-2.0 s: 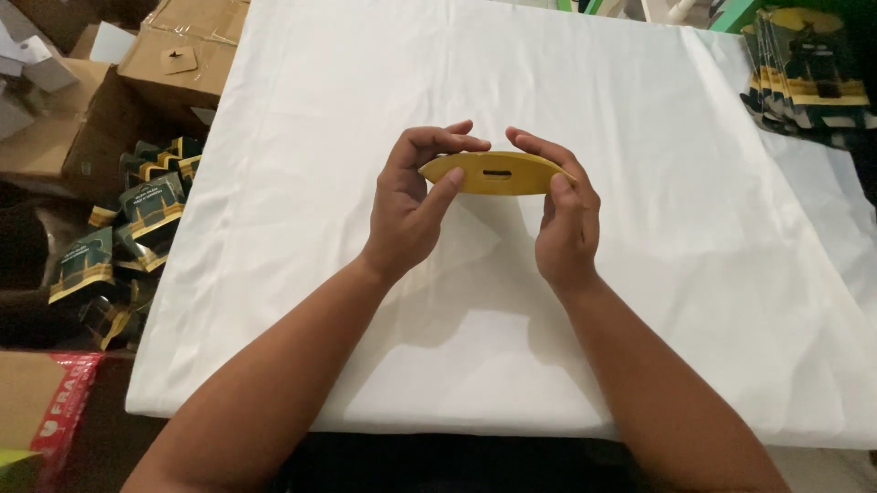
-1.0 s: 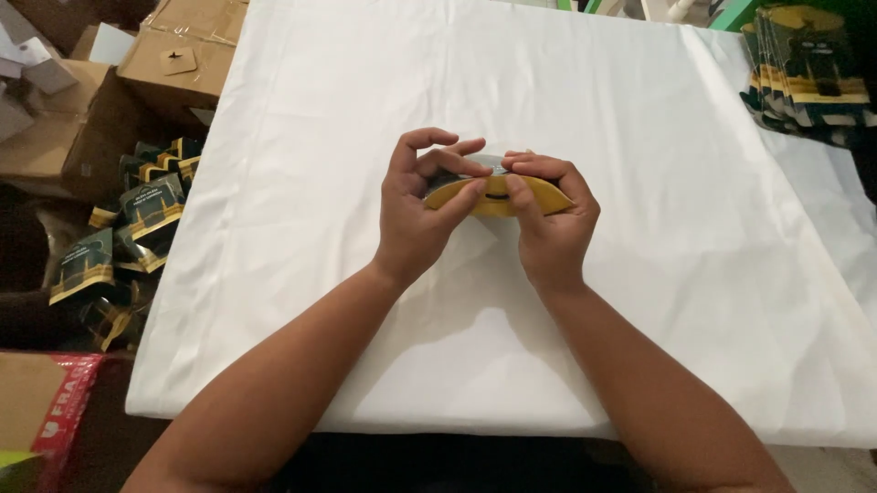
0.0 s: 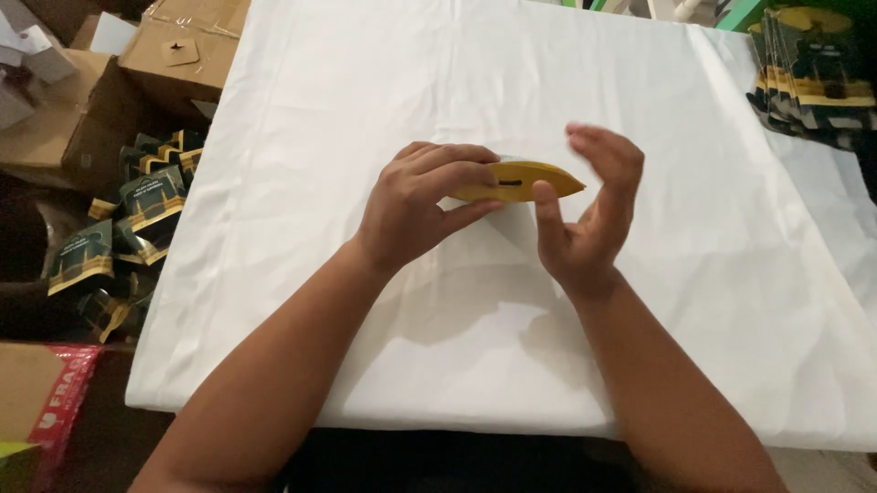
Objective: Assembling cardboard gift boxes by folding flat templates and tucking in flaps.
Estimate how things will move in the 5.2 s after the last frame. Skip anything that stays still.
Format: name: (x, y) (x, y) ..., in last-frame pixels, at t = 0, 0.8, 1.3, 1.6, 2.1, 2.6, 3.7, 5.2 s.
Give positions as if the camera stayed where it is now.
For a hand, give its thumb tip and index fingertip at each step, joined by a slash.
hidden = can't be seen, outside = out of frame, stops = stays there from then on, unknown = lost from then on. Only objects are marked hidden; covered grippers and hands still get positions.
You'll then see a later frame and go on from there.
green and yellow cardboard gift box: (507, 182) (504, 183) (523, 173) (498, 155) (504, 155) (509, 157) (495, 143) (126, 188)
left hand: (497, 199)/(499, 175) (488, 203)/(491, 159) (493, 193)/(486, 141) (457, 161)/(434, 93) (467, 159)/(408, 85) (502, 216)/(478, 123) (487, 191)/(440, 115) (476, 141)/(483, 136)
right hand: (541, 186)/(573, 137) (532, 182)/(526, 167) (594, 197)/(625, 182) (528, 188)/(613, 100) (514, 183)/(537, 151) (491, 218)/(499, 158) (543, 146)/(521, 142) (544, 153)/(505, 179)

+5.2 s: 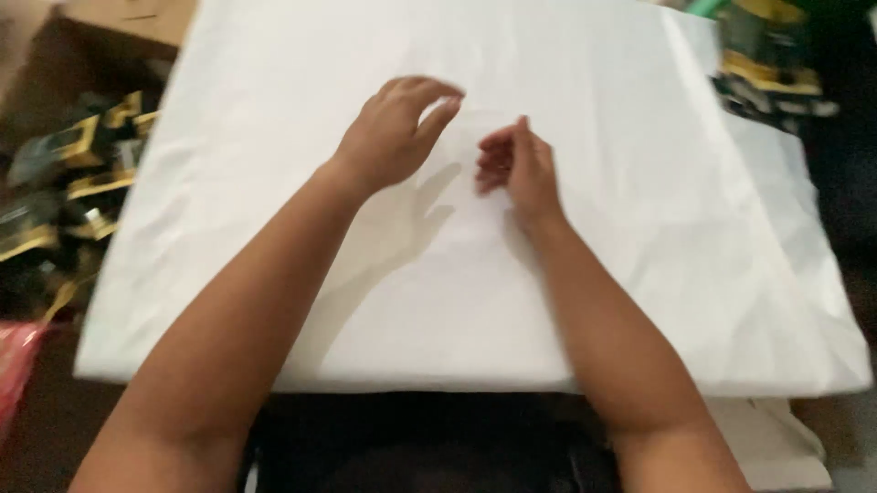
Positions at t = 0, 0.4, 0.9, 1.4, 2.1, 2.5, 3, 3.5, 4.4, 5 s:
green and yellow cardboard gift box: (776, 48) (776, 48) (802, 60) (815, 43) (536, 45) (457, 119) (460, 137) (477, 119) (486, 132) (487, 142)
left hand: (456, 101)/(462, 98) (488, 174)/(488, 141) (496, 171)/(492, 141) (497, 170)/(493, 137) (450, 59)/(463, 78) (416, 117)/(423, 127) (407, 101)/(409, 124) (431, 104)/(440, 86) (472, 163)/(442, 70) (492, 213)/(444, 54)
right hand: (524, 118)/(485, 146) (635, 78)/(648, 68) (786, 59)/(820, 39) (807, 82)/(827, 65) (566, 113)/(554, 80) (492, 131)/(483, 147) (480, 147)/(480, 132) (512, 135)/(496, 119) (487, 177)/(495, 127) (444, 213)/(432, 149)

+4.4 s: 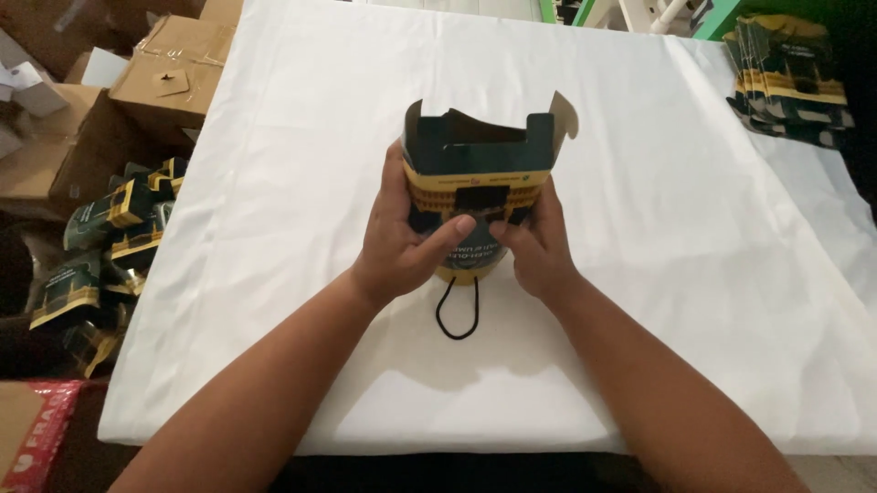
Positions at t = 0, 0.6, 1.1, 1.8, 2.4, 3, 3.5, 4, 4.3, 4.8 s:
green and yellow cardboard gift box: (480, 185) (482, 194) (463, 180) (482, 188) (484, 192) (483, 186) (488, 185) (503, 182) stops
left hand: (469, 213)/(436, 128) (492, 262)/(437, 113) (472, 200)/(425, 115) (456, 194)/(458, 164) (446, 187)/(472, 185) (438, 179)/(461, 177) (452, 164)/(476, 155) (474, 230)/(490, 201) (479, 233)/(482, 193) (473, 223)/(486, 213)
right hand: (488, 223)/(494, 175) (448, 260)/(433, 198) (493, 210)/(591, 126) (522, 199)/(514, 161) (513, 200)/(496, 186) (534, 190)/(519, 181) (546, 221)/(598, 178) (510, 232)/(533, 201) (513, 229)/(512, 193) (514, 230)/(511, 192)

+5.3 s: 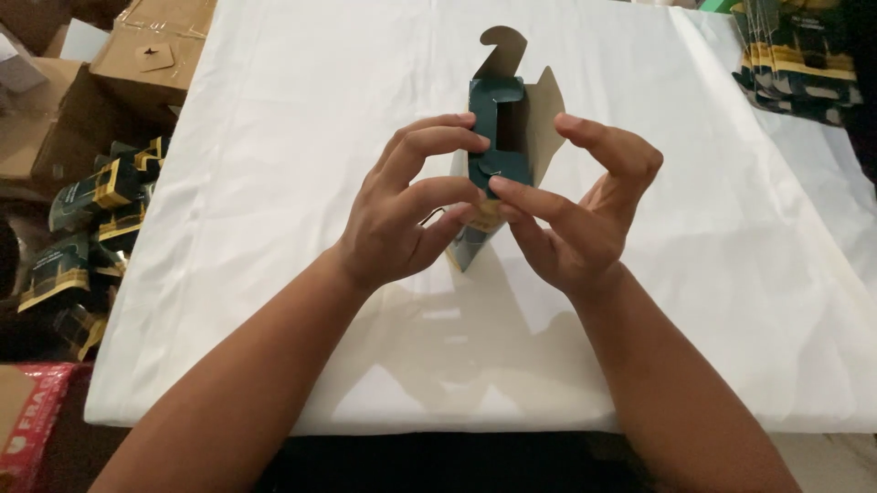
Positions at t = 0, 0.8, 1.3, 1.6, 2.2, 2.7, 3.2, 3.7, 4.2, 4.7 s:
green and yellow cardboard gift box: (497, 157) (493, 153) (491, 142) (491, 146) (484, 153) (478, 155) (478, 153) (478, 153) (488, 150) (508, 161)
left hand: (463, 202)/(478, 195) (471, 210)/(474, 179) (467, 187)/(449, 136) (504, 227)/(491, 162) (496, 229)/(502, 178) (472, 210)/(483, 170) (462, 206)/(484, 195) (465, 206)/(479, 193) (474, 188)/(446, 154) (476, 182)/(469, 155)
right hand: (513, 193)/(493, 183) (471, 245)/(526, 171) (555, 135)/(542, 118) (515, 161)/(514, 136) (520, 204)/(521, 194) (508, 198)/(517, 189) (500, 198)/(487, 189) (500, 201)/(513, 197) (494, 259)/(496, 183) (490, 175)/(500, 169)

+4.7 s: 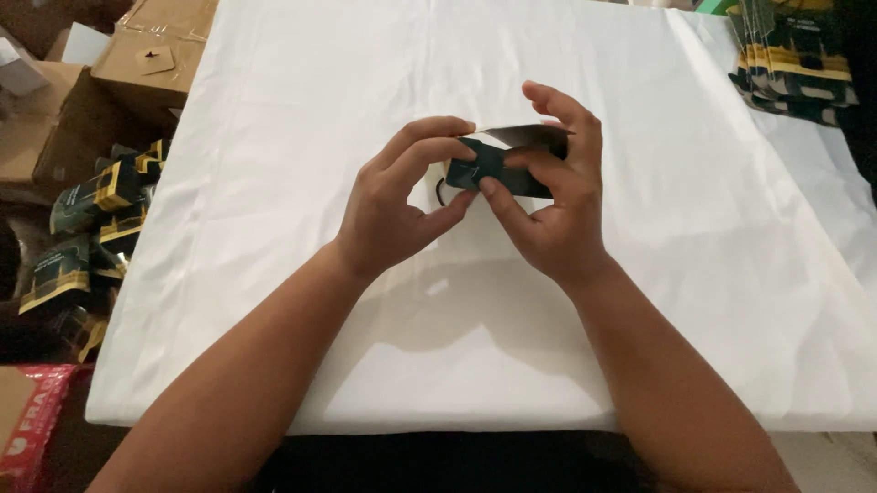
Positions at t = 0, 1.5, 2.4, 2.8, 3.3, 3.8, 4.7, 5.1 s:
green and yellow cardboard gift box: (504, 162) (504, 166) (475, 144) (468, 147) (478, 160) (473, 165) (449, 162) (453, 162)
left hand: (473, 183)/(466, 156) (483, 195)/(467, 166) (432, 175)/(446, 110) (425, 178)/(451, 109) (459, 190)/(474, 143) (470, 188)/(476, 176) (458, 170)/(456, 175) (468, 175)/(461, 180)
right hand: (487, 176)/(497, 170) (482, 180)/(495, 157) (578, 155)/(562, 119) (521, 153)/(519, 135) (514, 161)/(519, 144) (500, 174)/(501, 175) (471, 189)/(478, 169) (476, 183)/(482, 167)

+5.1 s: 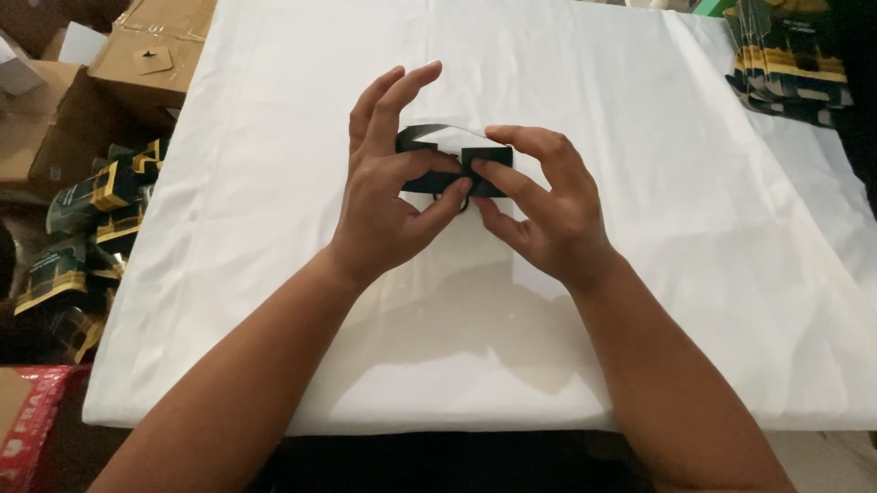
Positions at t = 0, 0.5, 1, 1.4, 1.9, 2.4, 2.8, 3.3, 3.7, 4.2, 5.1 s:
green and yellow cardboard gift box: (455, 160) (460, 149) (478, 134) (476, 137) (489, 131) (491, 166) (505, 191) (468, 147) (481, 154) stops
left hand: (469, 174)/(463, 179) (458, 163)/(463, 131) (446, 153)/(430, 127) (443, 152)/(432, 127) (474, 206)/(464, 119) (491, 222)/(482, 171) (486, 237)/(498, 202) (485, 199)/(449, 136) (470, 208)/(469, 171) (473, 210)/(471, 178) (484, 201)/(470, 166)
right hand: (477, 182)/(483, 165) (490, 170)/(494, 152) (511, 156)/(527, 146) (503, 163)/(559, 99) (475, 189)/(522, 146) (507, 207)/(532, 89) (557, 160)/(544, 144) (508, 187)/(512, 116) (500, 196)/(496, 131) (513, 166)/(535, 151) (478, 207)/(494, 144)

